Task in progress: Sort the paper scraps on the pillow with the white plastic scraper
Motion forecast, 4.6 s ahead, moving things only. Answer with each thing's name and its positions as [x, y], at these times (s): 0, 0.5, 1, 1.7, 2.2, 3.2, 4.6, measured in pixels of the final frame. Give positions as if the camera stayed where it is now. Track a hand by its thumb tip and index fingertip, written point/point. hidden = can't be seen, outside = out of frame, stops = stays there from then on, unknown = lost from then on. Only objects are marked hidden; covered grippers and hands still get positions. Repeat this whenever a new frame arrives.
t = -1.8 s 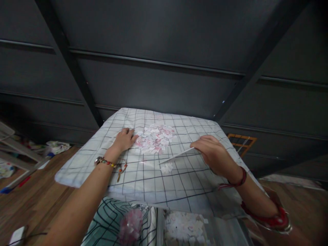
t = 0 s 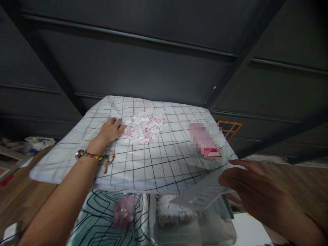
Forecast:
white plastic scraper: [201, 192] [196, 179] [166, 134] [162, 133] [162, 129] [163, 134] [161, 144]
clump of pink paper scraps: hidden hidden hidden hidden hidden [142, 144] [137, 152]
right hand: [233, 184]/[218, 189] [228, 171]/[213, 172] [187, 133]/[176, 133] [184, 131]/[173, 130] [181, 128]/[171, 127] [187, 135]/[176, 134] [184, 140]/[173, 141]

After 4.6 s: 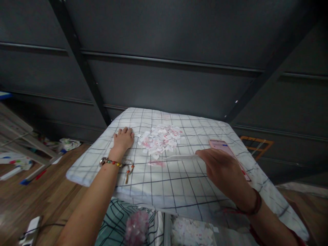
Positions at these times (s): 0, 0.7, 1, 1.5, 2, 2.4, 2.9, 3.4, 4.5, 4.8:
white plastic scraper: [182, 158] [181, 153] [188, 153] [176, 153] [181, 155] [182, 155] [187, 155] [177, 154] [183, 151] [199, 153]
right hand: [209, 157]/[196, 156] [207, 152]/[194, 153] [214, 152]/[201, 151] [204, 151]/[191, 152] [209, 153]/[196, 154] [210, 153]/[197, 153] [214, 153]/[200, 153] [205, 153]/[192, 154] [212, 150]/[199, 151] [223, 152]/[211, 149]

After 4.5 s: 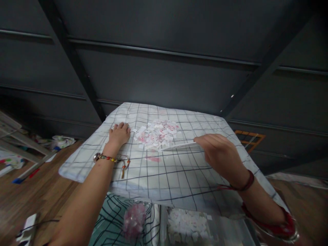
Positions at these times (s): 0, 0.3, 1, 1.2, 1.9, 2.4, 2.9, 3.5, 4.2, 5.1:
white plastic scraper: [179, 146] [194, 147] [188, 140] [192, 145] [188, 139] [187, 138] [185, 136] [188, 140] [194, 150] [187, 150]
right hand: [207, 144]/[195, 144] [217, 145]/[207, 143] [211, 139]/[200, 138] [214, 143]/[203, 141] [210, 139]/[199, 137] [209, 138]/[198, 136] [206, 135]/[196, 134] [211, 139]/[201, 139] [223, 151]/[211, 149] [213, 148]/[201, 148]

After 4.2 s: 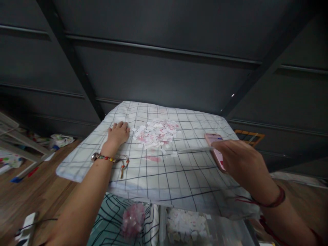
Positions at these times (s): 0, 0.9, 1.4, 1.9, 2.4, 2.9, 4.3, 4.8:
white plastic scraper: [194, 150] [187, 150] [176, 149] [193, 151] [186, 150] [182, 154] [166, 148] [170, 148]
right hand: [222, 151]/[211, 149] [213, 148]/[201, 148] [203, 146]/[191, 149] [218, 150]/[208, 150] [211, 149]/[198, 149] [214, 154]/[199, 154] [192, 145]/[178, 147] [197, 146]/[183, 148]

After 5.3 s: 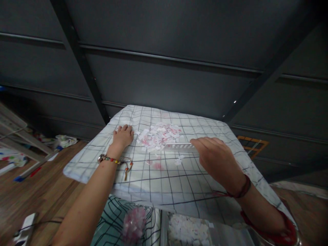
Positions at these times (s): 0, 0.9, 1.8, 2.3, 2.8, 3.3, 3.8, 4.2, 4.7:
white plastic scraper: [179, 147] [171, 152] [193, 147] [196, 148] [191, 147] [193, 146] [192, 144] [195, 152] [198, 160]
small cluster of white paper scraps: [179, 161] [179, 161] [179, 161] [179, 161] [179, 161] [179, 161] [179, 161] [181, 165] [181, 168]
right hand: [204, 147]/[191, 148] [200, 152]/[186, 153] [220, 153]/[205, 148] [219, 147]/[208, 145] [213, 143]/[205, 145] [214, 142]/[206, 143] [213, 141]/[205, 141] [218, 146]/[207, 147] [225, 152]/[213, 153]

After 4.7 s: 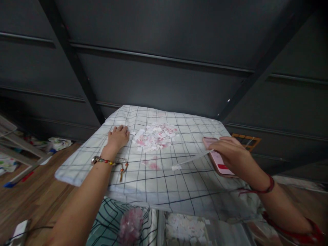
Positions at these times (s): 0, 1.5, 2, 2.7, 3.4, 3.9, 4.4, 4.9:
white plastic scraper: [193, 159] [170, 152] [167, 155] [180, 140] [175, 144] [177, 144] [175, 145] [177, 151]
right hand: [218, 150]/[207, 151] [195, 148]/[183, 150] [193, 149]/[182, 153] [201, 139]/[191, 138] [198, 142]/[186, 142] [202, 145]/[189, 144] [198, 146]/[186, 146] [199, 147]/[187, 148]

